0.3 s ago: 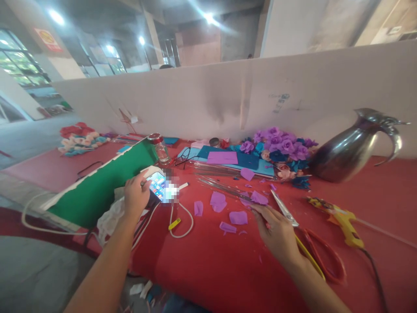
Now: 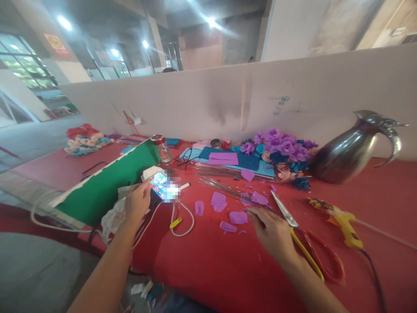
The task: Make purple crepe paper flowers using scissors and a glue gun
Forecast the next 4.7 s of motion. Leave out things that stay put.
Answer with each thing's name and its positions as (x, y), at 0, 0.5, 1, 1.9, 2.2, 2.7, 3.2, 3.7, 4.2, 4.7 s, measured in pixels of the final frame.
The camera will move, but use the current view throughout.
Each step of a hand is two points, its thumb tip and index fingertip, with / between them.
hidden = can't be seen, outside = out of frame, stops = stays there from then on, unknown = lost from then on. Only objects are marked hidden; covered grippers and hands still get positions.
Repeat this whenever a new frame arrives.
purple crepe paper petal: hidden hidden hidden (249, 200) (251, 198) (252, 202) (253, 203) (261, 203) stops
left hand: (149, 186)/(153, 179) (157, 188)/(160, 181) (192, 195)/(195, 188) (245, 198)/(243, 195) (253, 201)/(250, 194) (255, 211)/(260, 200) (259, 208)/(255, 200) (220, 191)/(225, 189) (232, 202)/(234, 205) (230, 195)/(234, 198)
right hand: (252, 215)/(246, 213) (251, 216)/(244, 215) (250, 212)/(244, 211) (252, 205)/(252, 204) (257, 202)/(257, 206) (253, 205)/(253, 208) (254, 206)/(254, 204) (263, 201)/(265, 202) (263, 201)/(263, 203) (266, 201)/(266, 201)

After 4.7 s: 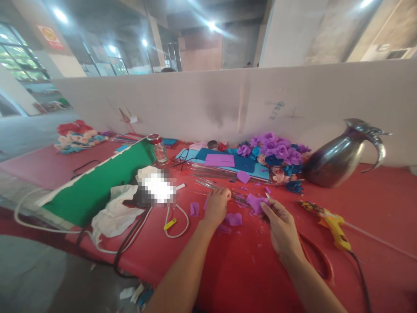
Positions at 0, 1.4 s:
purple crepe paper petal: (255, 205) (265, 205)
left hand: (225, 197)/(230, 200) (183, 195)/(185, 193)

